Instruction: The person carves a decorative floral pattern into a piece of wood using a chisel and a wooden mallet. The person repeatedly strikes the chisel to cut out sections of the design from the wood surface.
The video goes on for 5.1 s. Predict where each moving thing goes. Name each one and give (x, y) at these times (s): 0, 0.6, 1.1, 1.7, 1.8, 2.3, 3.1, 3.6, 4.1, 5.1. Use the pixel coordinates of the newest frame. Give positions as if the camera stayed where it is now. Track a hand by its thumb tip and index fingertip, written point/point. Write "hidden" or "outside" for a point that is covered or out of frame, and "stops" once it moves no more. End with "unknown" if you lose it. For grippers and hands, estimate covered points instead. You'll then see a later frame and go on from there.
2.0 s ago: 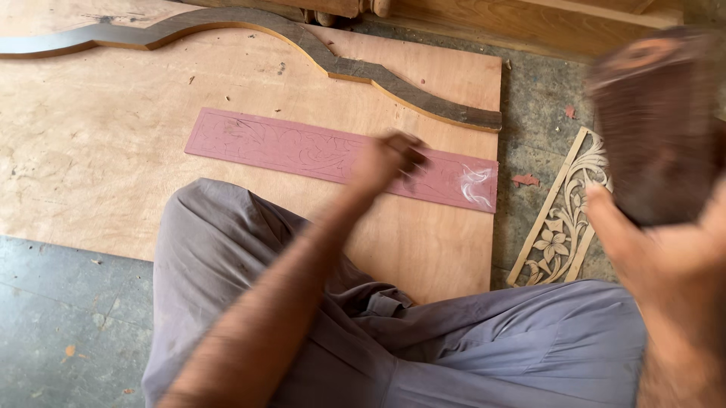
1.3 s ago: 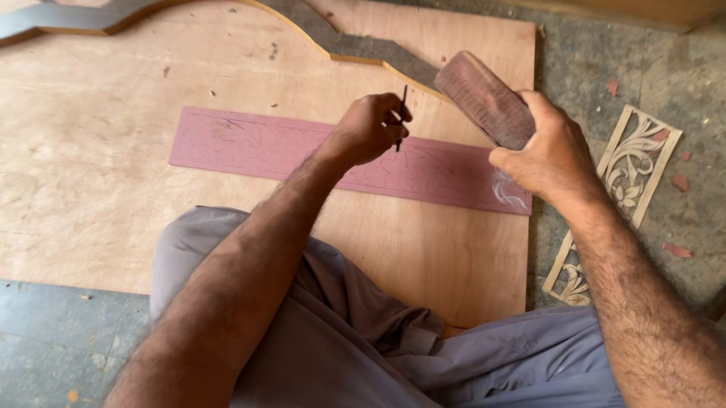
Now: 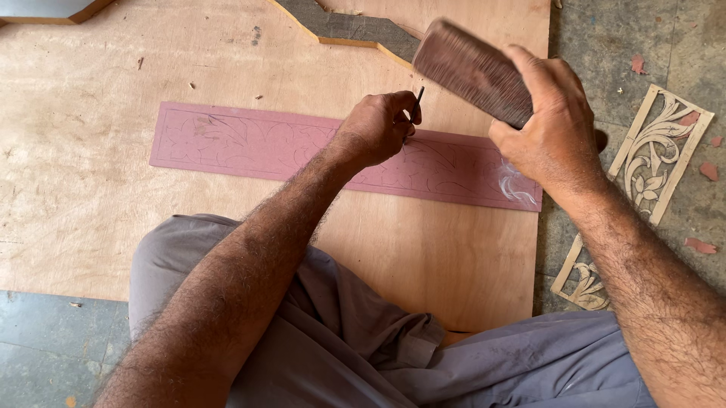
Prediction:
dark wooden mallet: (499, 88) (490, 79) (480, 67) (470, 56) (470, 67) (469, 63) (476, 67) (482, 75) (486, 79) (496, 79)
left hand: (408, 124)/(415, 124) (407, 127)/(411, 123) (406, 129)/(408, 123) (405, 128)/(404, 125) (405, 128)/(405, 125) (404, 129)/(404, 125) (405, 131)/(407, 128) (406, 133)/(411, 132) (408, 136)/(412, 135) (408, 143)/(411, 142)
right hand: (503, 123)/(511, 50) (493, 117)/(502, 44) (485, 109)/(493, 26) (480, 100)/(482, 23) (487, 99)/(474, 29) (479, 112)/(476, 29) (487, 113)/(488, 28) (496, 115)/(498, 38) (486, 124)/(497, 47) (482, 135)/(525, 62)

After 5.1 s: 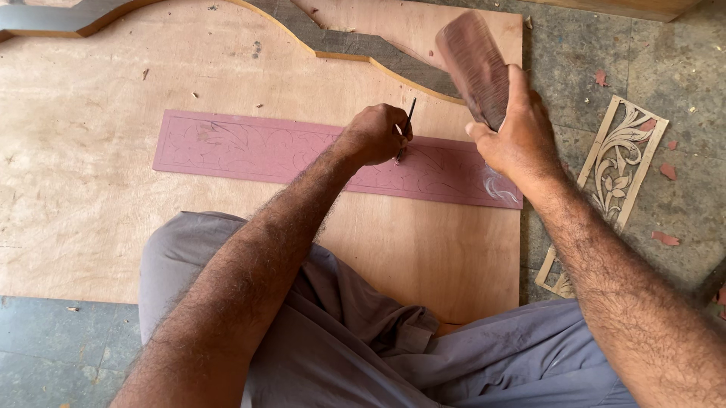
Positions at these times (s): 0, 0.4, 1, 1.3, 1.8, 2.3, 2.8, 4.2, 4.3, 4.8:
dark wooden mallet: (482, 82) (482, 101) (478, 119) (477, 117) (475, 125) (460, 141) (471, 132) (459, 85) (455, 88) (451, 79)
thin metal chisel: (406, 126) (407, 133) (409, 134) (412, 132) (413, 139) (355, 127) (381, 99) (389, 117) stops
left hand: (402, 142)/(405, 142) (401, 147)/(405, 146) (404, 146)/(406, 149) (405, 147)/(407, 150) (413, 150)/(417, 154) (354, 139)/(360, 143) (381, 114)/(385, 114) (390, 126)/(392, 121) stops
right hand: (471, 132)/(507, 66) (474, 147)/(503, 83) (479, 157)/(505, 95) (477, 159)/(506, 100) (484, 168)/(504, 108) (470, 182)/(491, 143) (470, 170)/(487, 141) (474, 123)/(475, 59) (467, 123)/(470, 57) (462, 118)/(472, 52)

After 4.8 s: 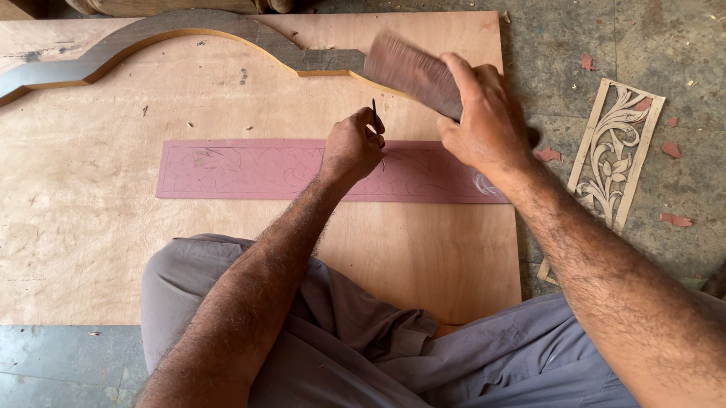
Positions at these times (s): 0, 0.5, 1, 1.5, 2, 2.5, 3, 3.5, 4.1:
dark wooden mallet: (433, 85) (420, 68) (421, 85) (426, 89) (433, 90) (439, 94) (447, 113) (490, 97) (552, 100)
thin metal chisel: (377, 126) (374, 125) (376, 127) (379, 130) (382, 132) (384, 136) (388, 145) (365, 165) (351, 128)
left hand: (378, 138)/(380, 133) (379, 138)/(377, 131) (379, 139)/(378, 133) (382, 143)/(380, 138) (383, 146)/(384, 141) (384, 149)/(384, 145) (381, 154)/(387, 150) (359, 178)/(367, 181) (356, 125)/(363, 121)
right hand: (450, 122)/(450, 56) (446, 119)/(433, 48) (449, 108)/(431, 51) (449, 123)/(433, 59) (453, 129)/(449, 62) (454, 141)/(456, 72) (464, 147)/(467, 85) (494, 144)/(511, 88) (542, 133)/(552, 95)

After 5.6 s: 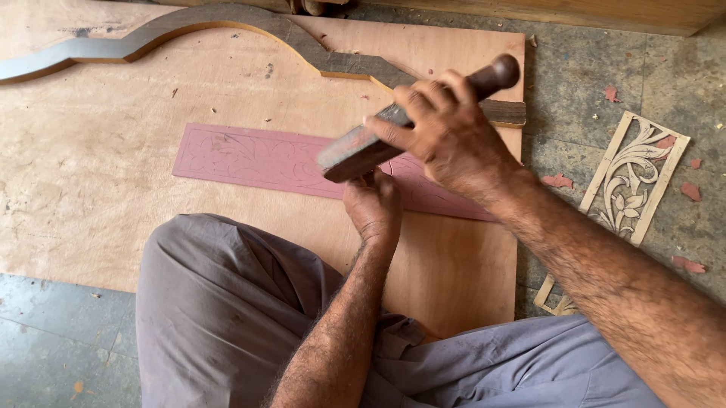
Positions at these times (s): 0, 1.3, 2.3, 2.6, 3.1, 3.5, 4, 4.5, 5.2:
dark wooden mallet: (391, 128) (374, 126) (373, 116) (380, 111) (387, 112) (384, 105) (376, 113) (376, 116) (395, 133)
thin metal chisel: (370, 178) (371, 170) (373, 164) (378, 164) (380, 164) (382, 162) (379, 164) (380, 164) (386, 172)
left hand: (377, 168)/(374, 163) (379, 167)/(376, 165) (385, 165)/(382, 163) (388, 164)/(386, 163) (390, 165)/(387, 161) (392, 166)/(390, 162) (389, 164)/(386, 163) (391, 163)/(388, 163) (394, 168)/(391, 168)
right hand: (410, 130)/(371, 119) (399, 124)/(357, 108) (408, 114)/(368, 92) (410, 109)/(373, 90) (416, 112)/(381, 89) (422, 111)/(388, 79) (416, 114)/(378, 88) (418, 113)/(379, 88) (415, 129)/(382, 116)

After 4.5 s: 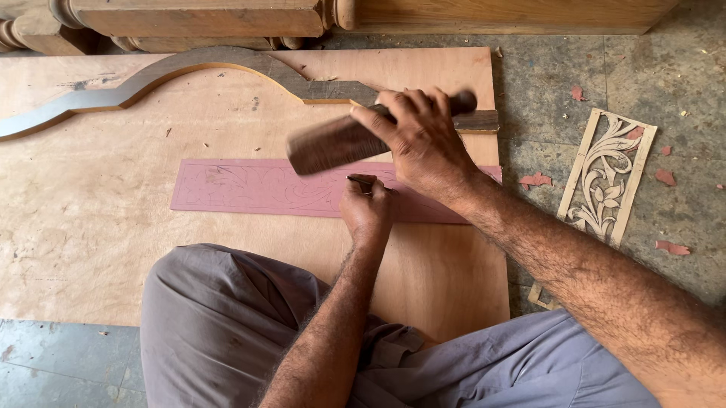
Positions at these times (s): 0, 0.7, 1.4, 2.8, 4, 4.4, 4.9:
dark wooden mallet: (356, 138) (375, 153) (385, 141) (363, 153) (359, 139) (369, 140) (375, 135)
thin metal chisel: (368, 184) (374, 191) (354, 190) (365, 194) (366, 183) stops
left hand: (378, 181)/(376, 182) (381, 185)/(379, 186) (361, 183)/(358, 182) (370, 188)/(367, 185) (377, 182)/(373, 181) stops
right hand: (395, 133)/(356, 113) (393, 147)/(361, 138) (419, 147)/(386, 115) (374, 150)/(344, 144) (389, 132)/(353, 123) (394, 127)/(357, 117) (405, 124)/(368, 109)

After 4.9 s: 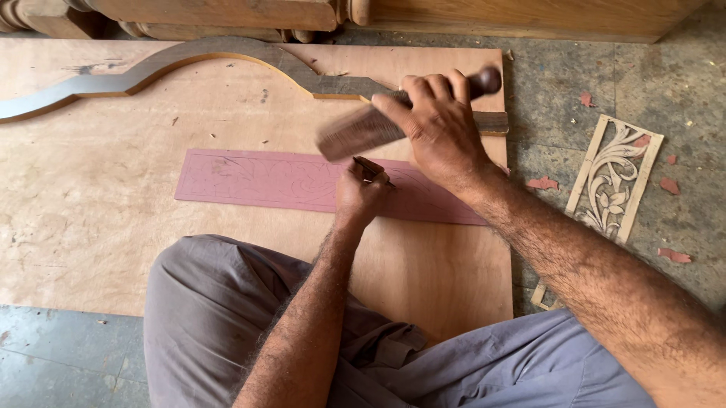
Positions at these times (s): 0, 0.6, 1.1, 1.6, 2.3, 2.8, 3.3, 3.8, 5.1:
dark wooden mallet: (383, 122) (377, 118) (369, 121) (368, 132) (559, 72) (663, 80) (586, 122) (502, 146) (453, 175)
thin metal chisel: (373, 172) (373, 172) (374, 172) (374, 177) (413, 172) (337, 137) (350, 149) (413, 154) (413, 162)
left hand: (384, 173)/(379, 169) (384, 172)/(380, 173) (384, 172)/(380, 172) (381, 176)/(379, 176) (422, 175)/(421, 174) (346, 133)/(334, 124) (351, 141)/(358, 120) (404, 152)/(419, 159) (405, 162)/(411, 171)
right hand: (414, 113)/(378, 95) (416, 114)/(375, 100) (408, 117)/(367, 104) (404, 124)/(368, 115) (547, 127)/(579, 59) (614, 137)/(672, 91) (544, 152)/(580, 127) (471, 176)/(505, 147) (438, 203)/(485, 159)

